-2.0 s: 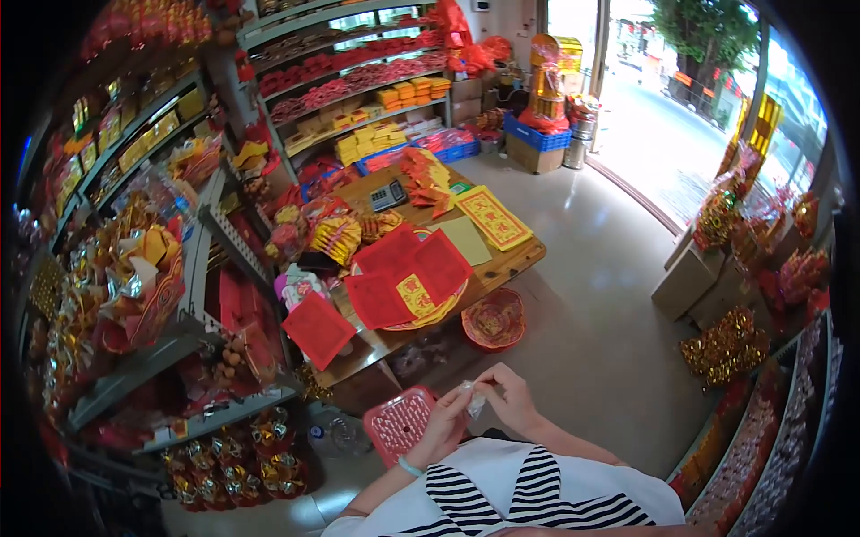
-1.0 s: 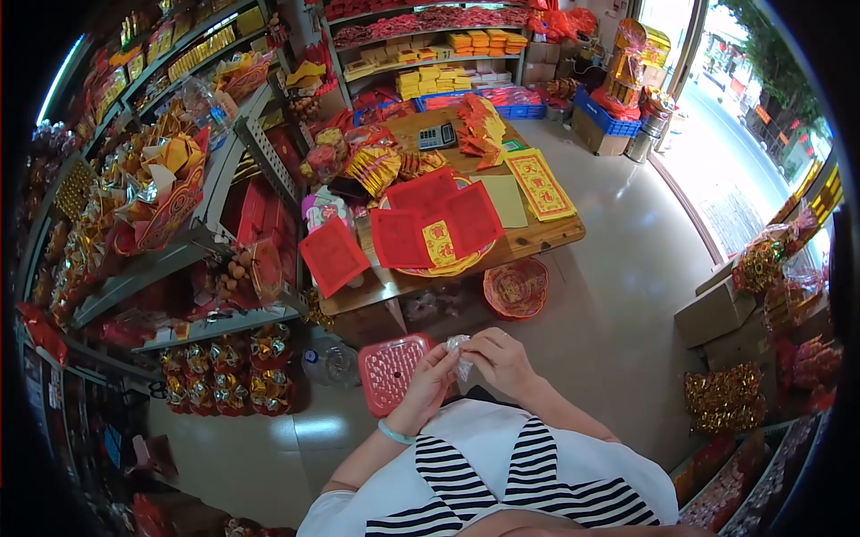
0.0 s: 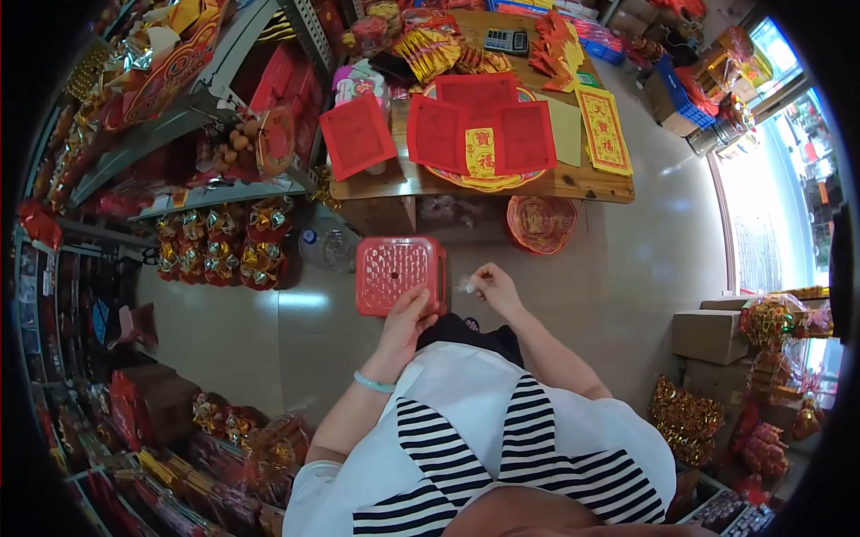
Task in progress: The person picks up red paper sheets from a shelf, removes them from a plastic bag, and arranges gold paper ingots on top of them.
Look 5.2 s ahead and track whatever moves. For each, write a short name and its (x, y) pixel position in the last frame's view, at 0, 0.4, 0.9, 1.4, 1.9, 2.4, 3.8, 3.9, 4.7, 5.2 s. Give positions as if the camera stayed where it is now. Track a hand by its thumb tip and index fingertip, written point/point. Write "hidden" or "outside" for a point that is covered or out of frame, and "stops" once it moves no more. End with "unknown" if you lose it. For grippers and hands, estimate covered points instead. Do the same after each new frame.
red printed paper sheet: (357, 136) (357, 136) (357, 136) (356, 127) (352, 129) (361, 120) (373, 94) (396, 95) (484, 170) (483, 178)
left hand: (425, 296)/(429, 287) (367, 285)/(376, 281) (382, 229)/(388, 228) (384, 125)/(371, 128) (381, 129)/(375, 132) (387, 116)/(377, 120) (376, 88)/(378, 89) (401, 90)/(400, 92) (476, 166)/(479, 183) (419, 146)/(414, 153)
right hand: (474, 280)/(475, 278) (473, 219)/(482, 217) (527, 224)/(527, 225) (555, 215)/(553, 211) (563, 205)/(562, 199) (544, 205)/(543, 199) (504, 161)/(497, 164) (497, 154)/(487, 158) (527, 181)/(527, 175) (529, 180)/(531, 177)

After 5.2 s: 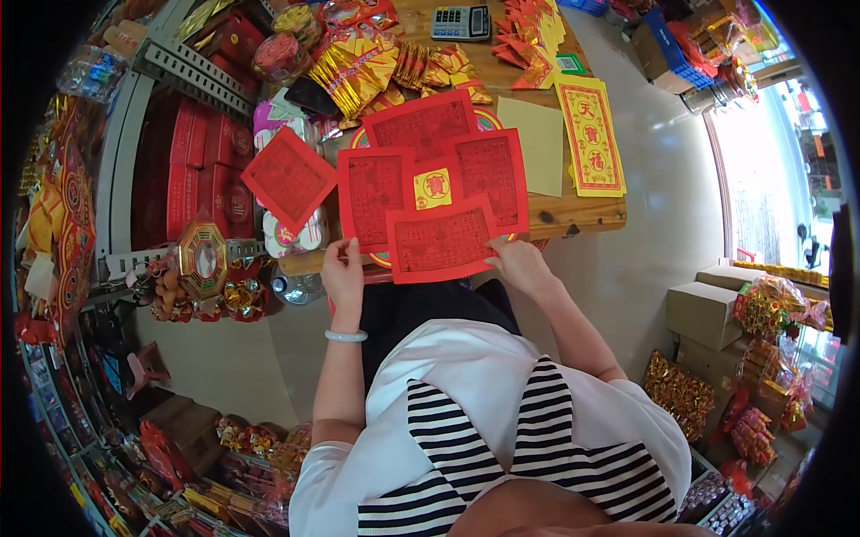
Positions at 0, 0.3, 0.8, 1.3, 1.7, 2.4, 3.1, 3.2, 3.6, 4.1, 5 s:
left hand: (353, 242)/(351, 246) (341, 229)/(336, 232) (354, 233)/(352, 242) (354, 228)/(352, 236) (357, 233)/(357, 241) (357, 232)/(361, 241) (358, 233)/(365, 244) (357, 232)/(365, 243) (359, 233)/(366, 243) (370, 242)/(358, 230) (413, 286)/(412, 272)
right hand: (493, 259)/(497, 250) (520, 215)/(531, 209) (523, 208)/(529, 201) (521, 204)/(534, 191) (511, 142)/(523, 137) (512, 140)/(523, 144) (467, 97)/(471, 90) (469, 99)/(474, 93) (471, 104)/(477, 101) (508, 133)/(516, 120) (497, 97)/(507, 93)

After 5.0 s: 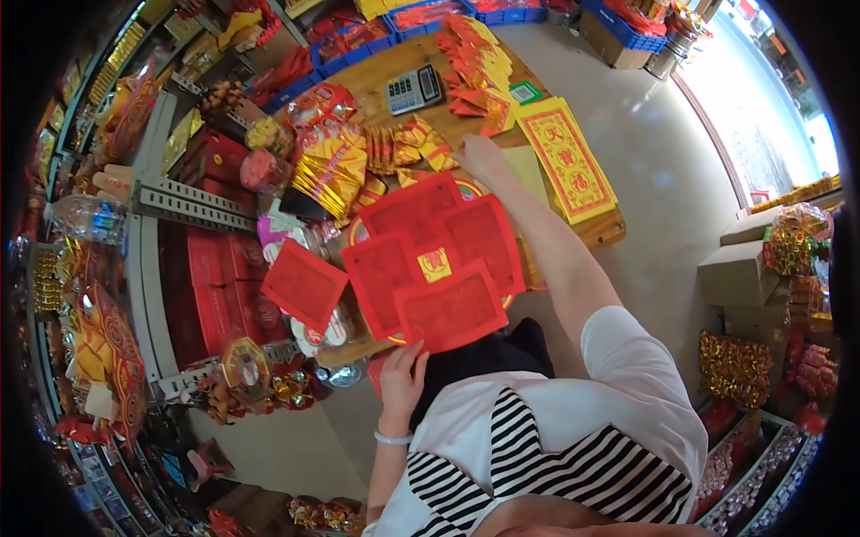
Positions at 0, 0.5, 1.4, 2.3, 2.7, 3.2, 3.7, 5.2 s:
stack of folded gold paper ingots: hidden hidden (458, 331) (485, 300) (551, 215) stops
left hand: (425, 358)/(422, 346) (384, 375)/(380, 365) (438, 297)/(474, 294) (459, 285)/(490, 271) (484, 290)/(496, 280) (432, 314)/(445, 305) (365, 354)/(377, 344) (503, 298)/(524, 303)
right hand: (458, 156)/(466, 149) (440, 153)/(447, 144) (457, 333)/(453, 316) (537, 291)/(534, 287) (562, 220)/(564, 227) (495, 163)/(503, 154) (387, 135)/(400, 123) (520, 328)/(522, 315)

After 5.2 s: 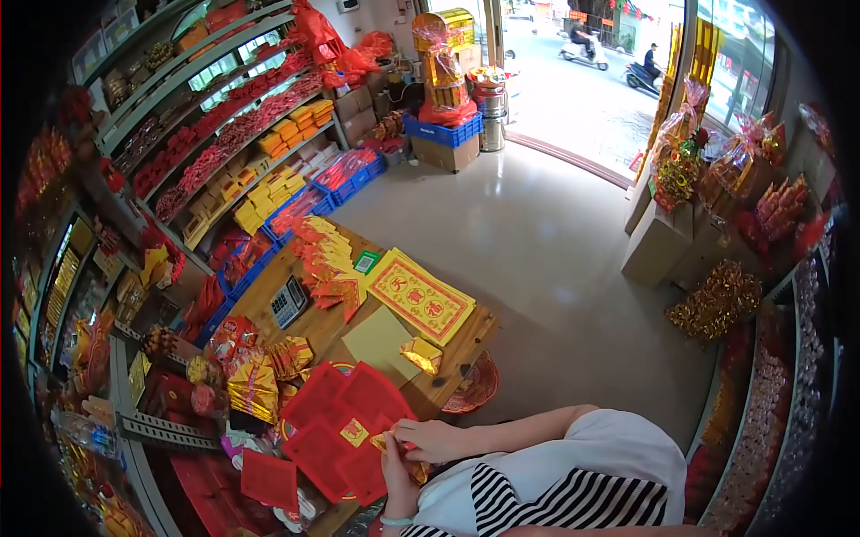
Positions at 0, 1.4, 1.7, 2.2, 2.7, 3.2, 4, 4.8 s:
stack of folded gold paper ingots: (402, 454) (390, 478) (388, 489) (399, 480) (429, 341) (436, 330) stops
gold paper ingot: hidden hidden hidden hidden hidden hidden (373, 445) (383, 475)
left hand: (383, 438)/(407, 434) (364, 468)/(378, 454) (361, 478)/(375, 465) (375, 466)/(387, 457) (386, 460)/(400, 449) (386, 460)/(398, 452) (373, 448)/(367, 436) (352, 466)/(375, 451)
right hand: (409, 452)/(404, 443) (476, 412)/(476, 414) (470, 369)/(469, 370) (450, 426)/(449, 431) (440, 349)/(442, 331) (446, 326)/(447, 319) (384, 441)/(390, 437) (385, 460)/(381, 469)

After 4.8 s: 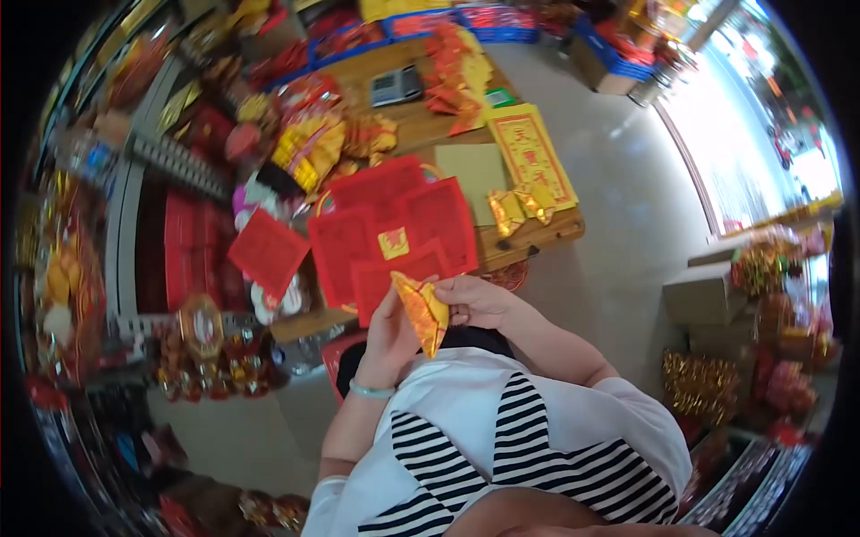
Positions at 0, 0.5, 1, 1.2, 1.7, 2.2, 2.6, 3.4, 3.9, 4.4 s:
gold paper ingot: (423, 311) (413, 309) (406, 312) (409, 319) (417, 325) (395, 315) (376, 257) (382, 249) stops
left hand: (398, 284)/(433, 279) (391, 310)/(395, 283) (384, 311)/(382, 284) (399, 315)/(396, 293) (407, 313)/(412, 311) (383, 306)/(393, 312) (350, 302)/(350, 294) (369, 311)/(374, 306) (397, 302)/(402, 299) (409, 296)/(414, 294)
right hand: (438, 295)/(425, 303) (415, 288)/(401, 291) (415, 289)/(402, 290) (415, 290)/(403, 289) (413, 302)/(405, 290) (413, 343)/(398, 333) (389, 282)/(382, 271) (459, 226)/(462, 213) (531, 206)/(535, 198) (538, 204)/(543, 196)

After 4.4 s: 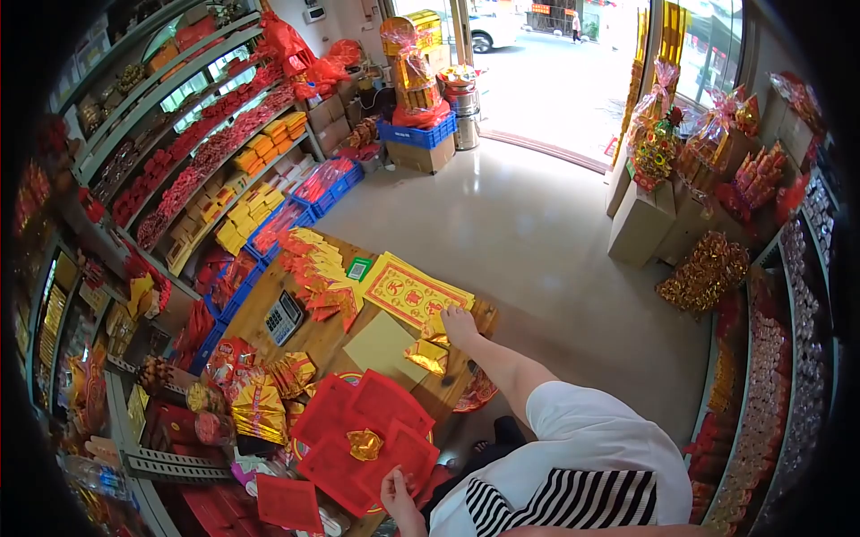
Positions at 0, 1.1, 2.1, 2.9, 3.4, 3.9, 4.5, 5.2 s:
gold paper ingot: hidden (398, 459) (424, 465) (387, 452) (339, 407) (341, 416) stops
left hand: (397, 472)/(401, 468) (353, 466)/(377, 445) (398, 476)/(397, 468) (368, 483)/(368, 475) (372, 493)/(369, 485) (371, 495)/(370, 488) (389, 471)/(392, 464) (393, 451)/(400, 448)
right hand: (450, 325)/(449, 315) (393, 446)/(393, 450) (390, 466)/(381, 459) (390, 478)/(378, 474) (342, 435)/(331, 427) (362, 419)/(353, 409) (446, 322)/(446, 311) (402, 445)/(396, 435)

